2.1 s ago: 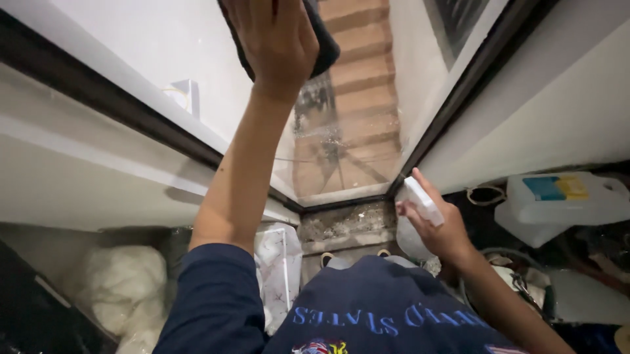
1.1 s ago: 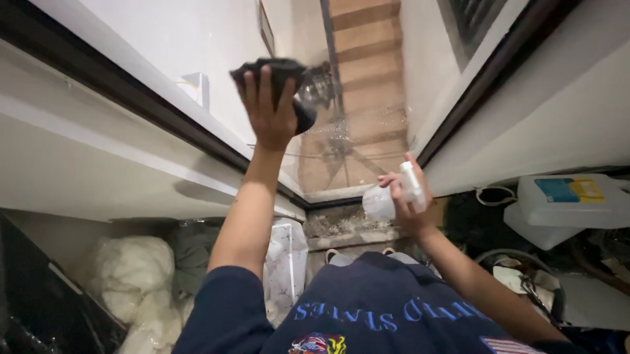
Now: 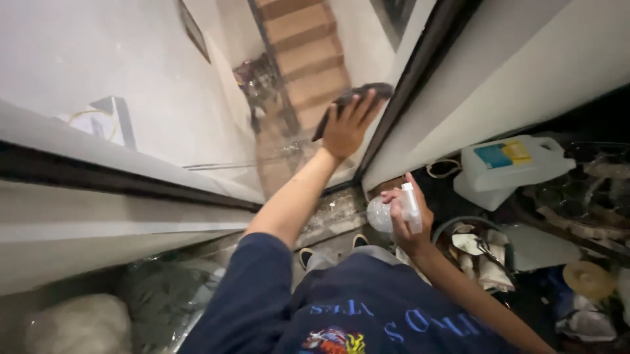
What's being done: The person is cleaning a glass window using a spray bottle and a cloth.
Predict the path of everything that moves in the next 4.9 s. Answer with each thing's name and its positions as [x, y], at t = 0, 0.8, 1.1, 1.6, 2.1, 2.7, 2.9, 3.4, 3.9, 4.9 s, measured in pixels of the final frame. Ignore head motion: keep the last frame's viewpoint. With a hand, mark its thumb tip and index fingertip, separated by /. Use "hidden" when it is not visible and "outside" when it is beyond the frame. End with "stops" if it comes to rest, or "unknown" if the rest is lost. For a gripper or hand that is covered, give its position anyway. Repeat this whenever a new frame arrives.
dark gray cleaning cloth: [352, 106] [196, 165] [182, 172] [286, 134] [335, 134] [234, 166] [245, 165] [315, 149] [337, 148] [285, 164]
clear spray bottle with white trigger: [396, 210] [322, 222] [321, 224] [386, 221] [381, 217] [333, 221] [338, 224] [377, 219] [400, 225] [373, 230]
left hand: [364, 120]/[377, 101] [208, 170]/[207, 158] [196, 175]/[189, 163] [299, 142]/[299, 130] [341, 145]/[354, 128] [246, 174]/[246, 162] [263, 168]/[253, 159] [307, 146]/[283, 161] [313, 147]/[321, 137] [261, 167]/[268, 153]
right hand: [396, 202]/[409, 177] [316, 217]/[315, 190] [316, 218]/[318, 189] [382, 209]/[390, 185] [377, 204]/[384, 177] [327, 217]/[324, 187] [331, 218]/[326, 194] [374, 210]/[383, 182] [398, 213]/[410, 185] [365, 222]/[368, 195]

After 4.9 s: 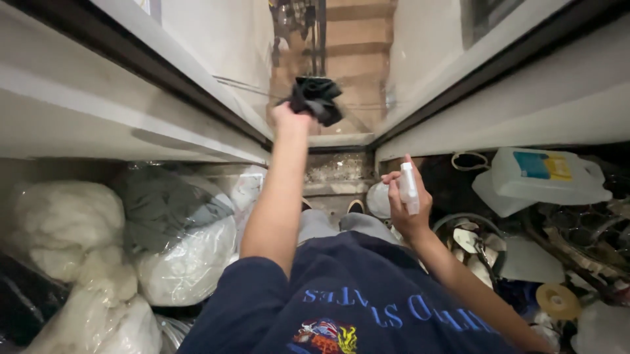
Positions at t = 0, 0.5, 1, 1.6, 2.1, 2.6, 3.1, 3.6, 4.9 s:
dark gray cleaning cloth: [315, 100] [318, 105] [325, 117] [311, 109] [343, 106] [280, 91] [321, 101] [281, 104] [270, 45]
clear spray bottle with white trigger: [397, 194] [380, 196] [396, 197] [378, 196] [398, 200] [376, 188] [404, 199] [404, 201] [409, 202]
left hand: [289, 95]/[301, 82] [294, 97]/[313, 84] [308, 113]/[316, 104] [296, 98]/[312, 95] [325, 101]/[333, 94] [302, 102]/[278, 90] [321, 113]/[342, 101] [281, 119]/[297, 106] [286, 66]/[280, 40]
right hand: [391, 183]/[406, 156] [374, 185]/[385, 158] [392, 186]/[404, 160] [373, 183]/[383, 156] [398, 187]/[415, 162] [372, 178]/[383, 152] [401, 188]/[418, 164] [401, 190]/[415, 167] [404, 194]/[422, 170]

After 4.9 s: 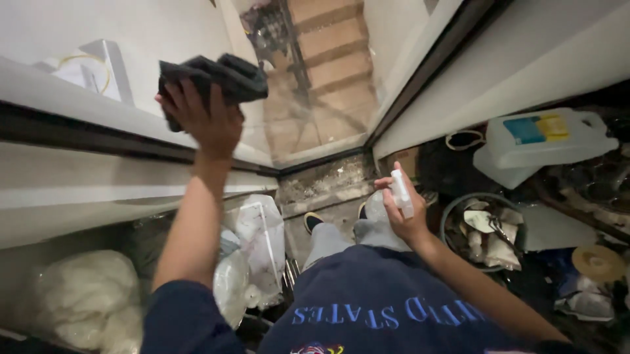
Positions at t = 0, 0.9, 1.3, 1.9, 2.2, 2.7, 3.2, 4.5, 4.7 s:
dark gray cleaning cloth: [213, 85] [155, 70] outside [413, 4] [332, 32] outside [302, 30] outside [266, 53]
clear spray bottle with white trigger: [393, 198] [398, 203] [383, 194] [419, 200] [417, 197] [403, 170] [402, 171] [374, 168] [376, 164]
left hand: [235, 99]/[219, 78] [197, 82]/[147, 84] [139, 5]/[43, 2] [417, 30]/outside [343, 49]/[330, 21] outside [302, 58]/[310, 19] outside [269, 64]/[259, 41]
right hand: [386, 191]/[397, 163] [392, 195]/[405, 166] [379, 181]/[382, 160] [415, 190]/[430, 162] [412, 188]/[425, 159] [406, 158]/[413, 132] [402, 158]/[408, 127] [371, 154]/[372, 119] [372, 149]/[375, 112]

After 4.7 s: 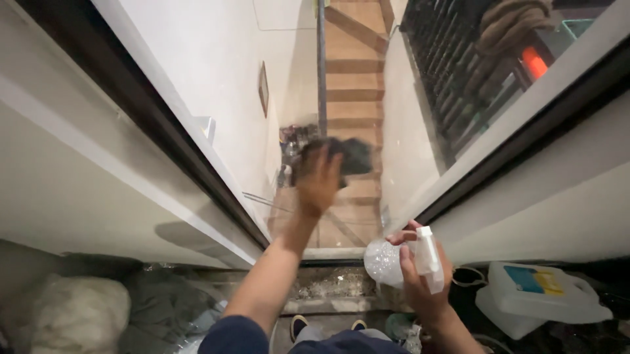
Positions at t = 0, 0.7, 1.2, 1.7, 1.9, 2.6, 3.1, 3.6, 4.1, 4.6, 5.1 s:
dark gray cleaning cloth: [335, 160] [253, 138] [337, 71] [413, 136] [369, 169] [235, 149] [300, 127] [384, 162] [265, 185] [316, 174] [428, 196]
clear spray bottle with white trigger: [404, 261] [407, 250] [450, 277] [451, 290] [447, 290] [383, 292] [418, 312] [436, 293] [427, 294] [428, 304] [446, 328]
left hand: [333, 167]/[334, 152] [270, 149]/[242, 133] [355, 93]/[332, 60] [408, 150]/[419, 131] [368, 181]/[369, 165] [254, 161]/[221, 145] [318, 152]/[288, 131] [381, 175]/[381, 157] [278, 193]/[262, 178] [328, 188]/[314, 173] [424, 208]/[437, 194]
right hand: [403, 248]/[411, 222] [408, 237]/[412, 223] [455, 265]/[466, 242] [458, 277]/[468, 257] [451, 277]/[461, 256] [377, 284]/[381, 264] [417, 297]/[419, 277] [438, 274]/[442, 255] [431, 278]/[434, 261] [428, 289]/[430, 272] [448, 313]/[453, 292]

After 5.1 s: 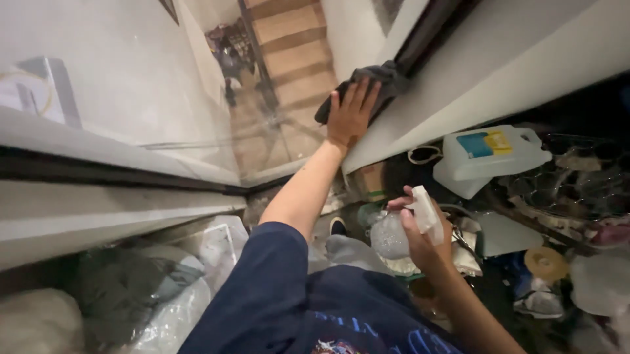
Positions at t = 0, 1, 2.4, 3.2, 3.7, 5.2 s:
dark gray cleaning cloth: [366, 88] outside outside [142, 109] outside outside
clear spray bottle with white trigger: [406, 226] [367, 210] [367, 197] [349, 203] [348, 206] [314, 211]
left hand: [366, 104]/[375, 83] [266, 18]/outside outside [159, 116]/[114, 104] outside outside
right hand: [405, 212]/[407, 189] [360, 196]/[358, 172] [361, 183]/[357, 162] [339, 189]/[334, 164] [337, 192]/[331, 168] [304, 202]/[295, 178]

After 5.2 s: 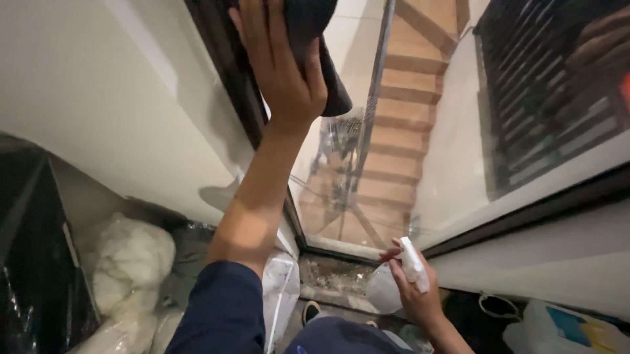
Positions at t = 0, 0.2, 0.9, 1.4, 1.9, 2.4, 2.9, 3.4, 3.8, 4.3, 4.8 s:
dark gray cleaning cloth: [305, 39] [305, 49] [531, 29] [518, 147] [315, 98] outside outside [301, 75] [347, 39] outside [389, 151]
clear spray bottle with white trigger: [397, 275] [398, 273] [436, 289] [455, 297] [448, 269] [452, 269] [459, 280] [425, 260] [421, 270] [457, 284] [472, 281]
left hand: [310, 44]/[276, 6] [322, 72]/[291, 37] [523, 66]/[552, 12] [504, 161]/[542, 143] [329, 110]/[308, 84] outside [611, 69]/outside [312, 93]/[294, 64] [360, 60]/[345, 24] [607, 82]/outside [388, 164]/[390, 145]
right hand: [393, 263]/[395, 241] [395, 261]/[397, 239] [436, 273]/[439, 253] [458, 281]/[461, 260] [447, 253]/[454, 231] [452, 255]/[463, 229] [458, 263]/[458, 248] [424, 246]/[430, 221] [420, 257]/[426, 230] [459, 269]/[464, 249] [474, 267]/[486, 241]

